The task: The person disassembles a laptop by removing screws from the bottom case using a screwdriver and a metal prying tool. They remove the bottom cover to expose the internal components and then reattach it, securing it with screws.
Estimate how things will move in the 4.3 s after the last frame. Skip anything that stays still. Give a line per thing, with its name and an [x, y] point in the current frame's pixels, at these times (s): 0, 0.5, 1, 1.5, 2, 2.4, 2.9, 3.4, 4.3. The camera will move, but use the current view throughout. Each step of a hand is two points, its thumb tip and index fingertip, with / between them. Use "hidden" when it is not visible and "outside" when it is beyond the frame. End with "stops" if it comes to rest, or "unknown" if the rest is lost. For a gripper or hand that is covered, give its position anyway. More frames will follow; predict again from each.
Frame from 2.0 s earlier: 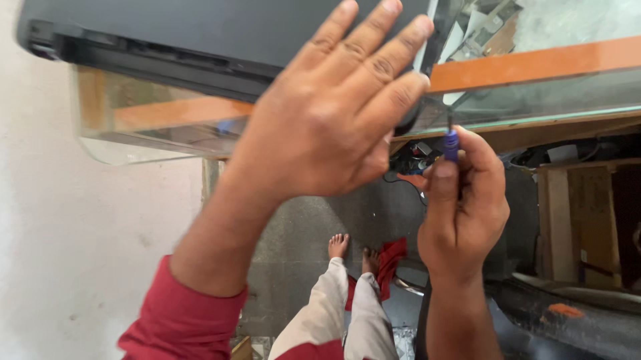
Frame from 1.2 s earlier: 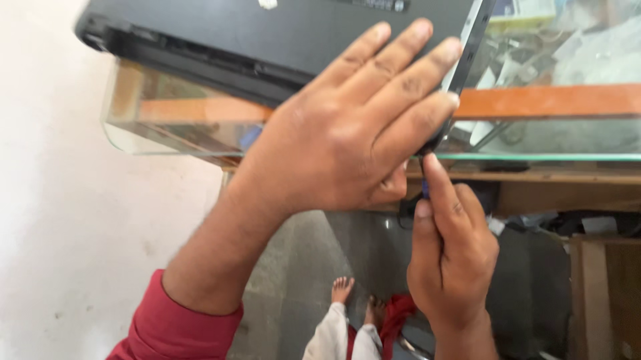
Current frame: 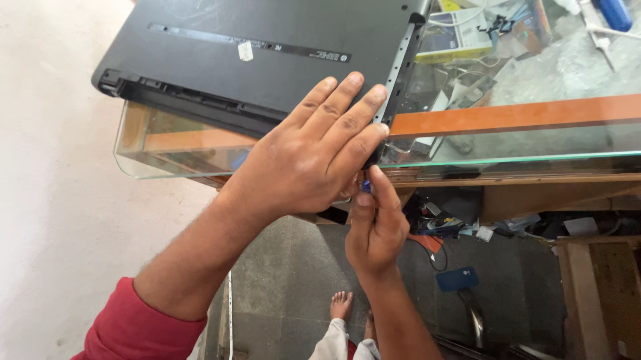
dark gray laptop: [265, 45] [260, 26] [252, 25] [254, 23] [247, 25] [245, 26] [253, 31] [257, 12] [260, 32]
blue precision screwdriver: [367, 186] [367, 184] [372, 178] [379, 178] [374, 176] [384, 183] [431, 109] [498, 4] outside
left hand: [372, 161]/[375, 123] [360, 185]/[366, 126] [365, 168]/[353, 122] [355, 156]/[348, 119] [354, 152]/[365, 119] [358, 183]/[381, 148] [316, 205]/[377, 150] [292, 208]/[335, 148] [306, 216]/[358, 165]
right hand: [366, 197]/[375, 171] [365, 192]/[379, 167] [364, 180]/[377, 153] [363, 177]/[382, 143] [367, 172]/[384, 127] [384, 196]/[397, 160] [437, 203]/[455, 168] [438, 90]/[434, 61] [367, 26]/[429, 0]

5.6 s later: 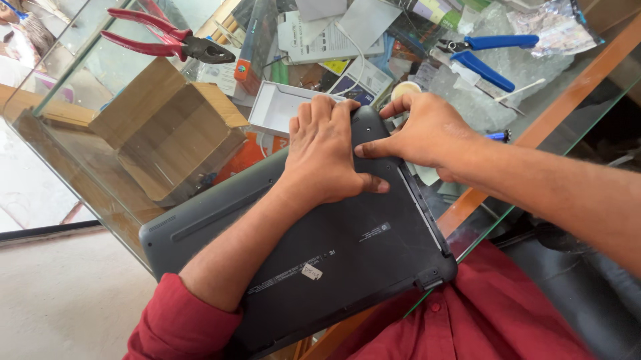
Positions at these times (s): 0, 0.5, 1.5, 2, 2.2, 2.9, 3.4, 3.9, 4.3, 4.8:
dark gray laptop: [295, 235] [299, 241] [314, 262] [328, 273] [328, 274] [331, 269] [347, 272] [366, 292] [368, 297] [365, 307]
metal tweezers (prying tool): [481, 88] [481, 88] [481, 88] [467, 79] [468, 89] [524, 193] [466, 264] [423, 262] [403, 267] [401, 260]
left hand: [384, 190]/[353, 103] [376, 161]/[347, 106] [413, 200]/[388, 147] [431, 237]/[399, 173] [426, 242]/[394, 182] [421, 245]/[410, 178] [417, 269]/[420, 198] [394, 287]/[411, 232] [375, 296]/[408, 255] [386, 288]/[412, 238]
right hand: [362, 155]/[386, 118] [372, 150]/[379, 104] [502, 122]/[519, 115] [490, 109]/[500, 103] [492, 110]/[492, 111] [542, 238]/[532, 237] [482, 271]/[456, 257] [434, 271]/[419, 267] [414, 274]/[398, 270] [409, 266]/[395, 270]

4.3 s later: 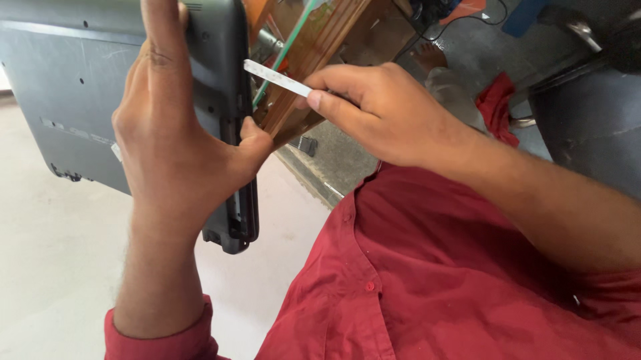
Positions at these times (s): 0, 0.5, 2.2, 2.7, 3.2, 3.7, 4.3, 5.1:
dark gray laptop: [130, 105] [119, 119] [153, 115] [175, 110] [188, 94] [143, 203] [188, 146] [145, 179]
metal tweezers (prying tool): [290, 85] [288, 75] hidden hidden hidden outside stops
left hand: [236, 124]/[153, 17] [245, 112]/outside [253, 95]/[171, 6] [151, 139]/[65, 124] [232, 228]/[188, 211] [216, 237]/[161, 219] [207, 253]/[154, 225] [218, 236]/[168, 216]
right hand: [315, 99]/[307, 97] [308, 86]/[303, 98] outside outside outside [311, 20]/outside [290, 155]/[299, 161] [322, 179]/[316, 167]

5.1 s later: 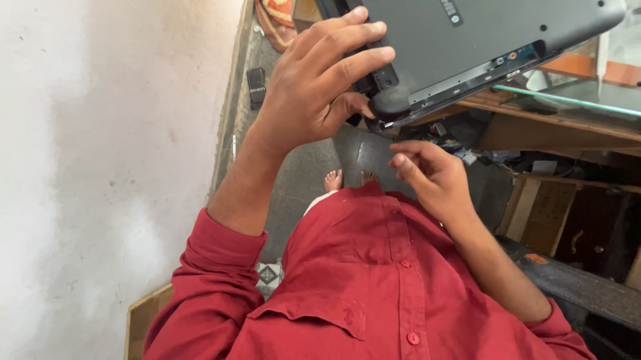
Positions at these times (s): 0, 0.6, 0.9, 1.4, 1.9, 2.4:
dark gray laptop: [461, 30] [437, 33] [453, 23] [459, 56] [431, 79] [414, 74]
blue precision screwdriver: outside outside outside [573, 91] [489, 130] [428, 102]
left hand: [380, 110]/[387, 51] [375, 101]/[350, 54] [384, 105]/[376, 61] [379, 97]/[396, 60] [370, 71]/[390, 38] [387, 70]/[394, 43]
right hand: [399, 157]/[395, 145] [375, 150]/[399, 130] [512, 132]/[513, 139] [628, 117]/outside [505, 129]/[535, 119] [438, 91]/[460, 76]

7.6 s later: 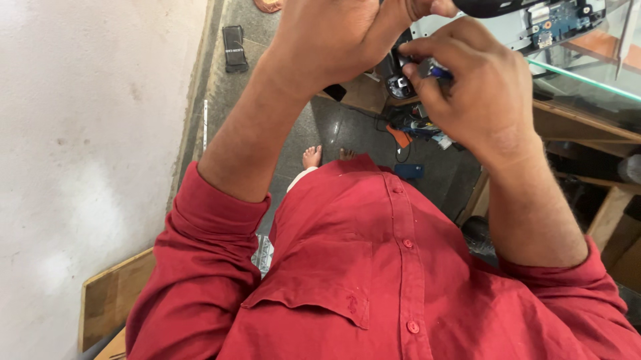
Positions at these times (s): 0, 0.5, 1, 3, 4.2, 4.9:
dark gray laptop: hidden hidden [498, 24] outside outside outside
blue precision screwdriver: [437, 71] [443, 70] [471, 94] hidden hidden hidden
right hand: [419, 71]/[412, 57] [412, 70]/[424, 68] [452, 82]/[458, 82] unknown

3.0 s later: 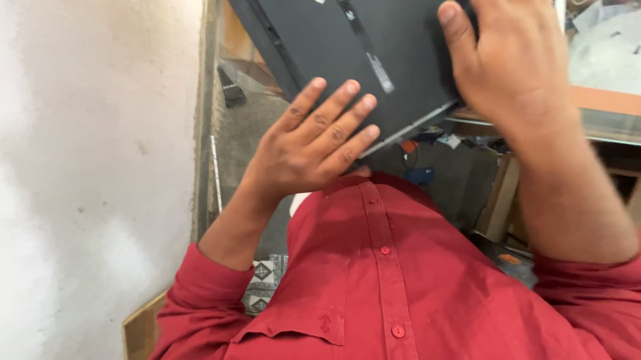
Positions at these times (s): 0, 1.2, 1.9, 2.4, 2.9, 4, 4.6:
dark gray laptop: [371, 50] outside [327, 7] outside outside [316, 5] [315, 0]

